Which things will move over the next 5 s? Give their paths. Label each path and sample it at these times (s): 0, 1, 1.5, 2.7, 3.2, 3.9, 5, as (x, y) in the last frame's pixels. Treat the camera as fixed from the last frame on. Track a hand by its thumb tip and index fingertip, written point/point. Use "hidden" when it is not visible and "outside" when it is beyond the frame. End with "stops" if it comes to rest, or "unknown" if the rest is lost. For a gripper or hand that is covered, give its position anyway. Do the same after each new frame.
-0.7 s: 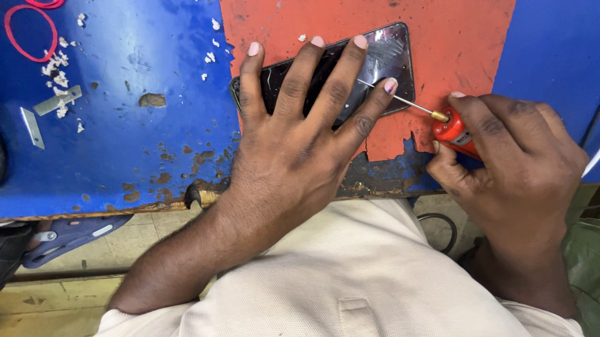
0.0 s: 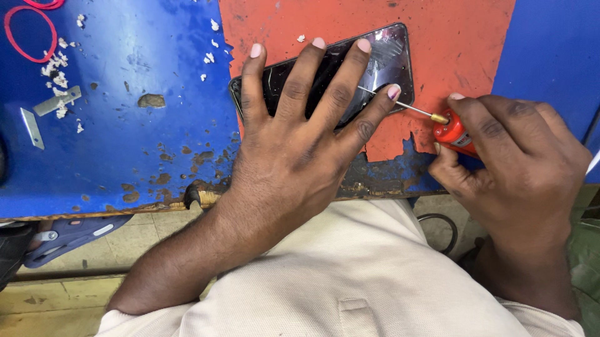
black smartphone: (322, 81) (321, 92) (323, 90) (323, 96) (327, 94) (372, 59) (372, 59)
red rotary glue remover tool with metal rod: (454, 131) (511, 118) (508, 85) (535, 81) (541, 71) (547, 64) (409, 153)
left hand: (356, 137)/(390, 94) (320, 158)/(346, 123) (376, 161)/(378, 94) (226, 109)/(179, 37) (276, 137)/(260, 12) (282, 168)/(254, 110) (320, 153)/(331, 109)
right hand: (442, 136)/(460, 102) (491, 137)/(516, 100) (498, 112)/(524, 70) (518, 111)/(561, 68) (526, 109)/(567, 65) (533, 108)/(574, 60) (401, 162)/(405, 121)

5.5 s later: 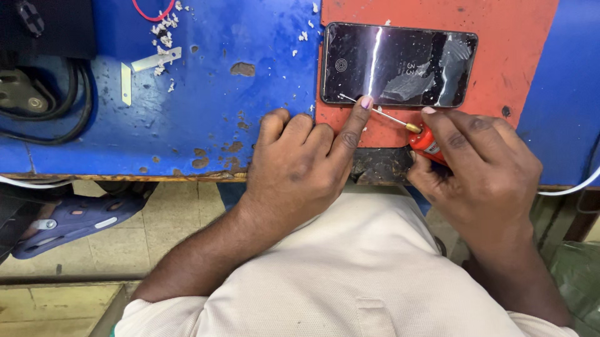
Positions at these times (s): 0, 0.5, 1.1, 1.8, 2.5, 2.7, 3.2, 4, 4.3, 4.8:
left hand: (345, 148)/(362, 104) (345, 149)/(363, 105) (347, 147)/(365, 103) (344, 143)/(361, 98) (345, 143)/(364, 100) (349, 141)/(365, 94) (348, 144)/(364, 97) (350, 139)/(366, 92) (349, 142)/(364, 95) (353, 144)/(369, 101)

